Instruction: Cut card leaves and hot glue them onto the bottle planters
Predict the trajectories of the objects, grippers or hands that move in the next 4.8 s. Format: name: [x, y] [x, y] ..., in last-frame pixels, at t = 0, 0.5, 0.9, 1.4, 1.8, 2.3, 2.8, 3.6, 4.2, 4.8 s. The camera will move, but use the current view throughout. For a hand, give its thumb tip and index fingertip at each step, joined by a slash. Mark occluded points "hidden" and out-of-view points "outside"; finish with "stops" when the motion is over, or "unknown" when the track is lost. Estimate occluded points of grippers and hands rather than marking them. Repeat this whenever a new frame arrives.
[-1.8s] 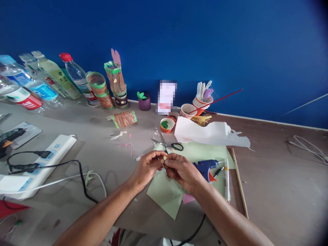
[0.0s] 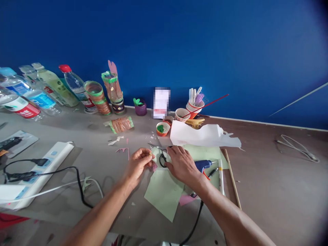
black-handled scissors: [161, 150] [161, 151] [162, 153] [164, 164] [165, 167] [167, 165] [164, 167] [162, 167] [163, 168] [163, 170]
tiny pale card cutout: [154, 156] [153, 155] [155, 158] [161, 163] [160, 161] [156, 158] [154, 156] [154, 156] [155, 157] [155, 159]
left hand: [155, 155]/[151, 153] [154, 153]/[150, 154] [157, 157]/[153, 157] [164, 165]/[161, 166] [162, 161]/[159, 162] [160, 159]/[156, 159] [160, 158]/[153, 153] [161, 161]/[156, 154] [160, 162]/[155, 154] [160, 164]/[155, 155]
right hand: [167, 162]/[167, 151] [166, 158]/[166, 153] [167, 156]/[166, 155] [167, 172]/[164, 168] [168, 178]/[163, 159] [173, 179]/[167, 165] [169, 183]/[165, 171] [167, 183]/[162, 174] [168, 184]/[162, 174] [169, 185]/[163, 179]

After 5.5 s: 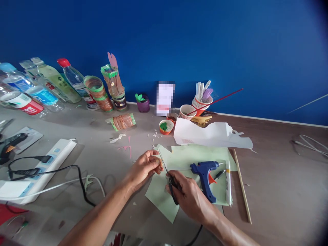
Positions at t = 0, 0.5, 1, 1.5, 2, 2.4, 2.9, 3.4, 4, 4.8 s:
black-handled scissors: [168, 174] [167, 174] [167, 177] [178, 170] [173, 161] [171, 157] [164, 150] stops
tiny pale card cutout: [160, 161] [161, 161] [159, 164] [156, 159] [152, 153] [154, 153] [154, 154] hidden hidden hidden
left hand: [163, 160]/[160, 156] [164, 164]/[161, 166] [161, 167]/[158, 169] [158, 161]/[156, 163] [153, 153]/[150, 154] [155, 155]/[152, 150] [156, 155]/[153, 154] [158, 158]/[156, 157] stops
right hand: [172, 185]/[166, 179] [170, 184]/[164, 177] [169, 189]/[165, 184] [176, 178]/[172, 169] [177, 173]/[176, 162] [176, 169]/[175, 161] [175, 166]/[173, 157] [203, 183]/[209, 169] [206, 186]/[208, 172] [228, 191]/[223, 191]

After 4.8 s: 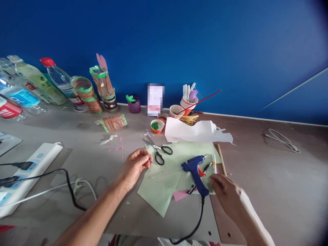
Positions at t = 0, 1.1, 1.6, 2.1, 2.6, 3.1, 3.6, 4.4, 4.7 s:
black pen: [199, 180] hidden hidden [220, 165] [194, 176] [182, 184] [167, 181] hidden hidden
white marker with yellow band: [215, 169] [215, 169] [215, 169] [215, 169] [215, 169] [215, 169] [215, 169] [219, 173] [234, 171]
white marker cap with green end: [214, 158] [214, 158] [214, 158] [214, 158] [214, 158] [214, 158] [214, 158] [218, 158] [231, 151]

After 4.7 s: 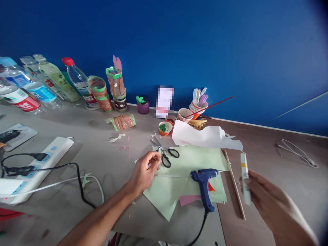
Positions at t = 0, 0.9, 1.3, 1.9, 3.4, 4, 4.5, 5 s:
white marker with yellow band: [245, 179] [178, 162] [178, 167] [170, 170] [164, 184] [163, 188] [165, 184] [171, 169]
white marker cap with green end: [243, 158] [189, 161] [191, 165] [179, 169] [177, 180] [174, 185] [175, 181] [176, 167]
left hand: [159, 161]/[160, 159] [165, 161]/[162, 162] [160, 160]/[158, 160] [163, 164]/[161, 163] [154, 156]/[158, 154] [157, 161]/[160, 161] [155, 157]/[160, 158] [172, 177]/[172, 179]
right hand: [241, 177]/[238, 170] [166, 168]/[164, 169] [171, 166]/[165, 167] [169, 170]/[162, 171] [174, 184]/[168, 187] [169, 189]/[166, 193] [171, 186]/[167, 189] [173, 170]/[170, 171]

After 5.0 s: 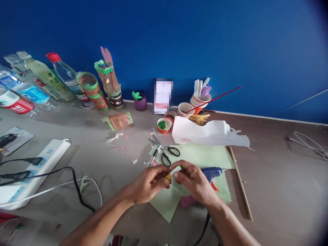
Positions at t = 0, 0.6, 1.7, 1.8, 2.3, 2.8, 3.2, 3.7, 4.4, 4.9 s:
white marker with yellow band: [168, 178] [163, 188] [161, 194] [161, 194] [163, 196] [156, 169] [161, 178] [202, 178] [198, 178] [190, 161]
white marker cap with green end: [176, 170] [173, 169] [174, 170] [174, 170] [189, 158] [177, 162] [180, 159] stops
left hand: [172, 180]/[172, 181] [173, 173]/[178, 175] [174, 172]/[171, 183] [175, 174]/[173, 185] [173, 181]/[180, 184] [153, 153]/[155, 152] [159, 159]/[161, 160] [156, 167]/[161, 166] [155, 165]/[160, 166] [158, 172]/[162, 177]
right hand: [173, 172]/[170, 173] [171, 166]/[164, 170] [172, 166]/[168, 177] [174, 165]/[169, 176] [193, 152]/[184, 155] [177, 165]/[172, 151] [164, 182]/[153, 167] [190, 174]/[188, 167] [189, 175]/[181, 166] [191, 159]/[183, 151]

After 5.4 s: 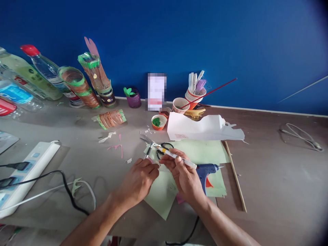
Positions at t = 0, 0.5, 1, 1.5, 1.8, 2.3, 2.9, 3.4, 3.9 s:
white marker with yellow band: [176, 157] [177, 158] [178, 164] [177, 164] [176, 165] [177, 164] [175, 165] stops
right hand: [178, 156]/[170, 152] [178, 157]/[170, 153] [169, 159]/[165, 161] [169, 160]/[165, 161] [168, 161]/[164, 162] [168, 161]/[164, 163] [167, 162]/[163, 165] stops

